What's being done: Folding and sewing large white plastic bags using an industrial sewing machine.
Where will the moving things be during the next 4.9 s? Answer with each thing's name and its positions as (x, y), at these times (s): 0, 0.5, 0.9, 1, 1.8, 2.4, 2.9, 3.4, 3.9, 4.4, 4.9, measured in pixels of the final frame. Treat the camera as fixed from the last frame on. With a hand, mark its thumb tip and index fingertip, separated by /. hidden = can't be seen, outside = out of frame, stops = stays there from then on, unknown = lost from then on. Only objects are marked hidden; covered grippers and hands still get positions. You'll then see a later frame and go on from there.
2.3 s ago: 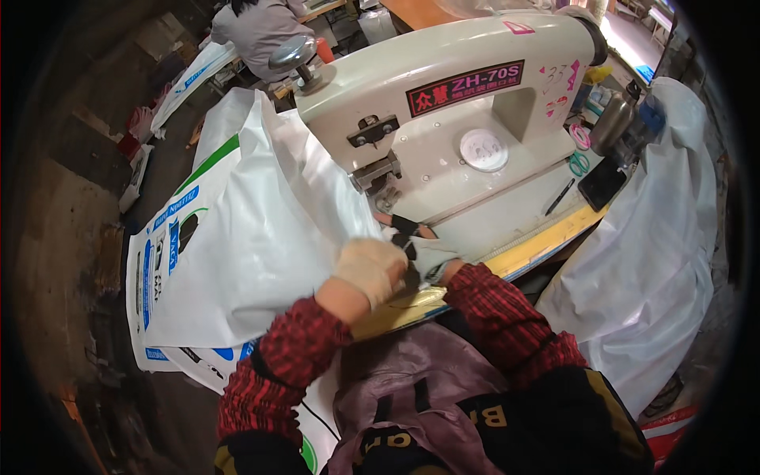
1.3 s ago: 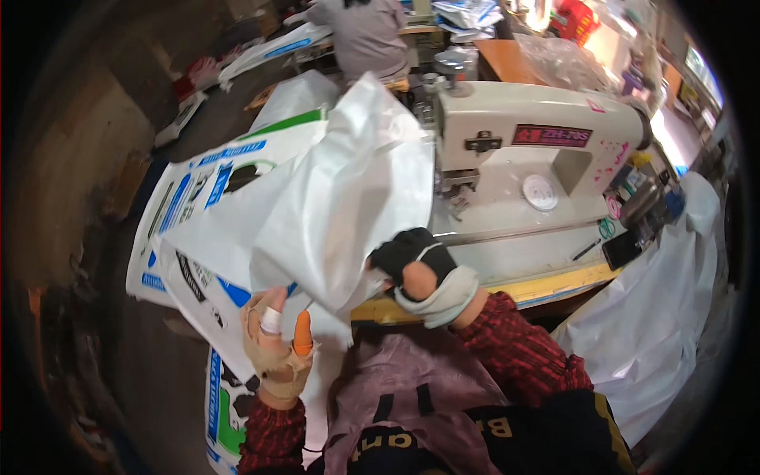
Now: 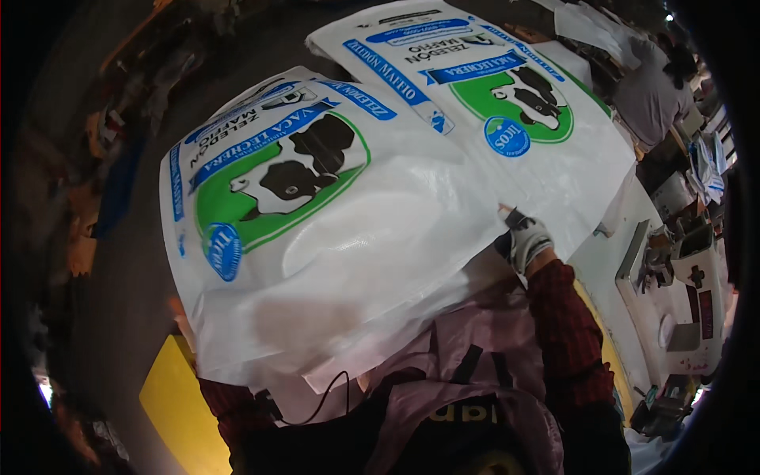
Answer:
white woven bag with cow print: (309, 202) (347, 236) (356, 238) (352, 239) (345, 244) (336, 244) (390, 264) stops
white woven bag with cow print: (511, 97) (511, 97) (511, 97) (511, 97) (511, 97) (511, 97) (511, 97) (503, 98) (539, 133) (551, 124) (567, 170)
left hand: (183, 295)/(198, 290) (239, 314)/(244, 310) (292, 358)/(286, 353) (285, 351)/(276, 350) (303, 392)/(300, 382) (315, 384)/(307, 360) (502, 229)/(507, 201) (531, 164)/(521, 168) (537, 104)/(531, 110) (586, 185)/(586, 169) (647, 110)/(643, 105)
right hand: (504, 228)/(502, 210) (496, 278)/(498, 263) (500, 276)/(497, 257) (494, 274)/(491, 255) (492, 251)/(495, 242) (486, 252)/(492, 242) (481, 280)/(489, 271) (512, 286)/(502, 281) (542, 267)/(548, 261) (594, 228)/(602, 214) (555, 290)/(561, 278)

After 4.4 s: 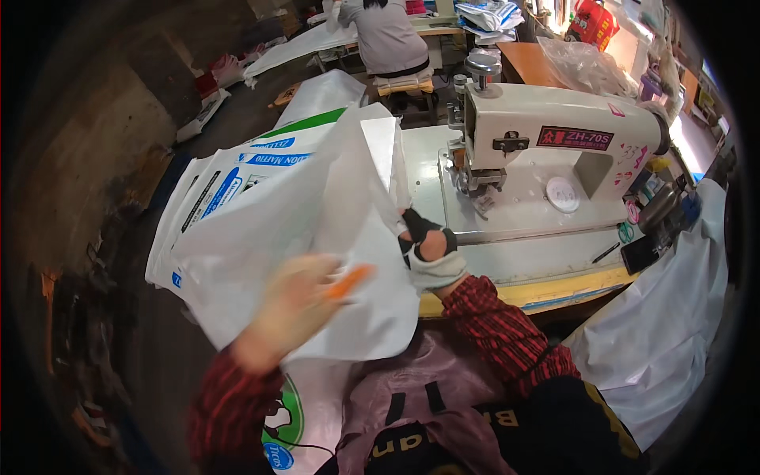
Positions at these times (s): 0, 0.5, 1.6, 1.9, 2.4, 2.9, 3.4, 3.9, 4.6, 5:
white woven bag with cow print: (291, 237) (350, 248) (407, 218) (403, 242) (398, 243) (397, 263) (406, 260) (401, 246) (399, 232) (399, 236)
left hand: (330, 273)/(322, 257) (323, 129)/(319, 127) (426, 330)/(419, 322) (446, 394)/(443, 389) (413, 395)/(412, 380) (446, 418)/(446, 408) (443, 415)/(445, 406) (426, 399)/(423, 392) (426, 354)/(428, 340) (452, 405)/(449, 395)
right hand: (412, 235)/(408, 218) (437, 302)/(434, 288) (450, 254)/(454, 230) (448, 299)/(445, 289) (443, 305)/(446, 290) (447, 337)/(444, 325) (456, 340)/(459, 307) (448, 340)/(456, 307) (446, 294)/(452, 274) (437, 315)/(442, 301)

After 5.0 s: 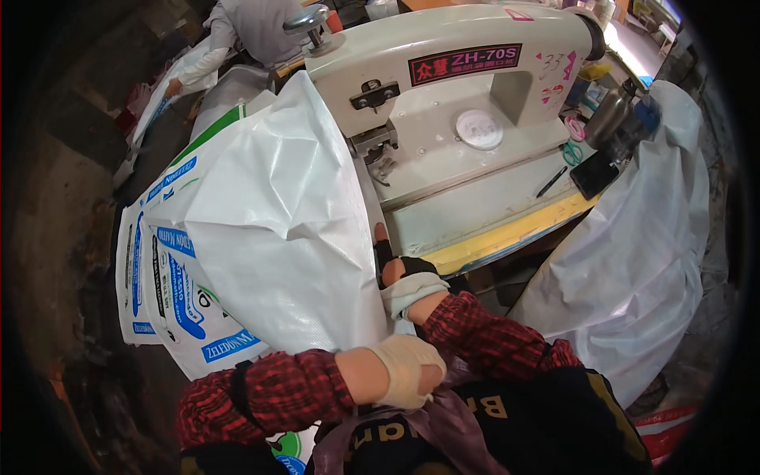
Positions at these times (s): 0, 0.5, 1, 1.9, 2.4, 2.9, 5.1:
white woven bag with cow print: (273, 232) (283, 214) (275, 208) (299, 289) (302, 252) (245, 192) (217, 447)
left hand: (416, 395)/(412, 383) (404, 343)/(420, 318) (347, 309)/(339, 290) (399, 443)/(395, 431) (411, 399)/(405, 393) (366, 228)/(360, 222) outside
right hand: (382, 291)/(386, 272) (393, 276)/(391, 243) (401, 305)/(398, 280) (386, 307)/(381, 304) (386, 280)/(404, 273) (371, 221)/(376, 235) (283, 340)/(284, 335)

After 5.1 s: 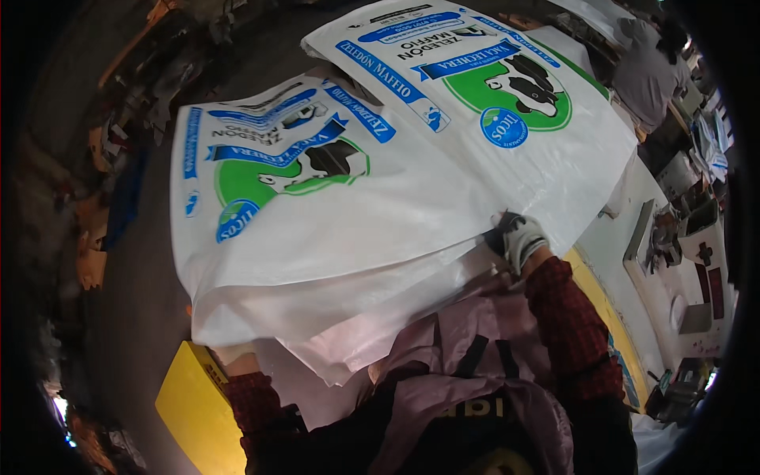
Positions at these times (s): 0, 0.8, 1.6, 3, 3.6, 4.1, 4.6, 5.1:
white woven bag with cow print: (315, 196) (357, 232) (367, 225) (506, 283) stops
white woven bag with cow print: (505, 93) (505, 93) (505, 93) (532, 134) (552, 146) (569, 158) (544, 233) (579, 170)
left hand: (195, 309)/(202, 288) (270, 373)/(259, 368) (323, 366)/(321, 360) (590, 106)/(582, 116) (656, 204)/(657, 187) (696, 128)/(699, 113) (640, 231)/(635, 222) (638, 232)/(635, 242)
right hand: (494, 223)/(492, 220) (503, 274)/(505, 258) (503, 236)/(503, 238) (604, 257)/(598, 260) (648, 238)/(650, 229) (625, 293)/(626, 284) (563, 360)/(560, 357) (626, 283)/(636, 264)

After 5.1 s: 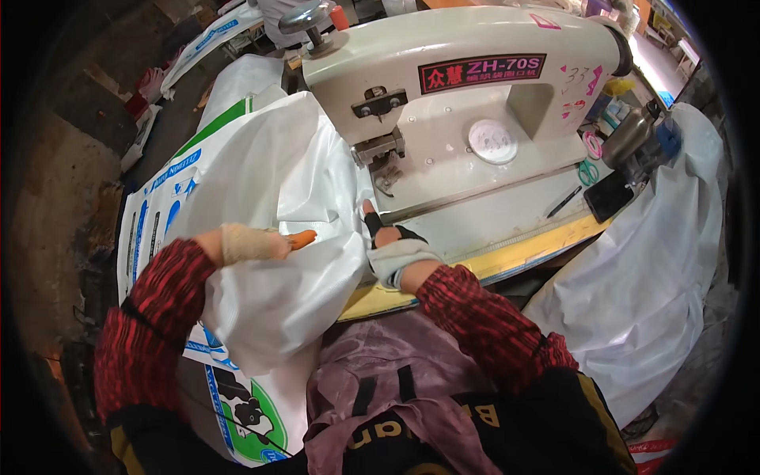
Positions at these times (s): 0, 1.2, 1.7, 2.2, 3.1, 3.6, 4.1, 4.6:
white woven bag with cow print: (273, 220) (279, 249) (266, 256) (267, 252) (243, 202) (220, 237) (206, 285) (206, 332)
left hand: (290, 265)/(318, 249) (363, 430)/(361, 420) (374, 443)/(375, 430) (312, 406)/(315, 393) (370, 227)/(366, 221) (176, 269)/(171, 262) (253, 361)/(262, 360) (160, 418)/(163, 416)
right hand: (384, 253)/(382, 214) (383, 297)/(388, 272) (377, 267)/(378, 245) (382, 299)/(386, 260) (391, 226)/(384, 204) (349, 236)/(337, 193) (315, 239)/(301, 210) (407, 20)/(400, 6)

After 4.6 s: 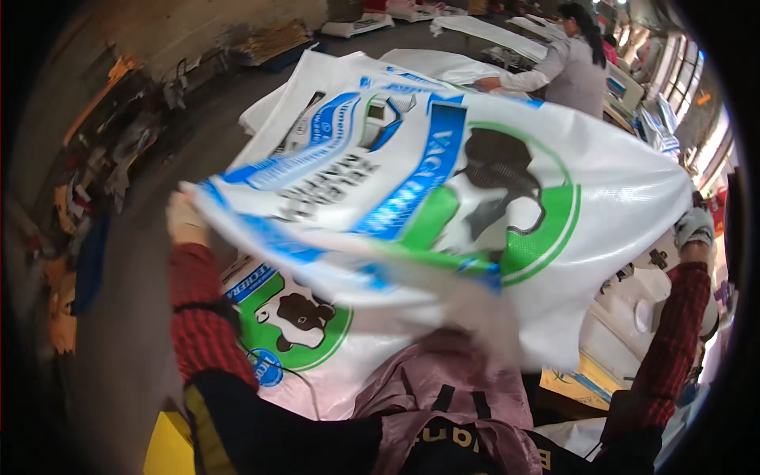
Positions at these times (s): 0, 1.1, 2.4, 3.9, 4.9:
white woven bag with cow print: (445, 202) (318, 276) (341, 307) stops
white woven bag with cow print: (267, 113) (267, 113) (267, 113) (471, 174) (503, 209)
left hand: (205, 189)/(209, 191) (205, 381)/(205, 372) (396, 321)/(383, 320) (560, 83)/(559, 77) (642, 171)/(638, 166)
right hand: (682, 212)/(682, 203) (457, 280)/(458, 283) (468, 297)/(467, 299) (571, 247)/(576, 246) (547, 341)/(547, 334)

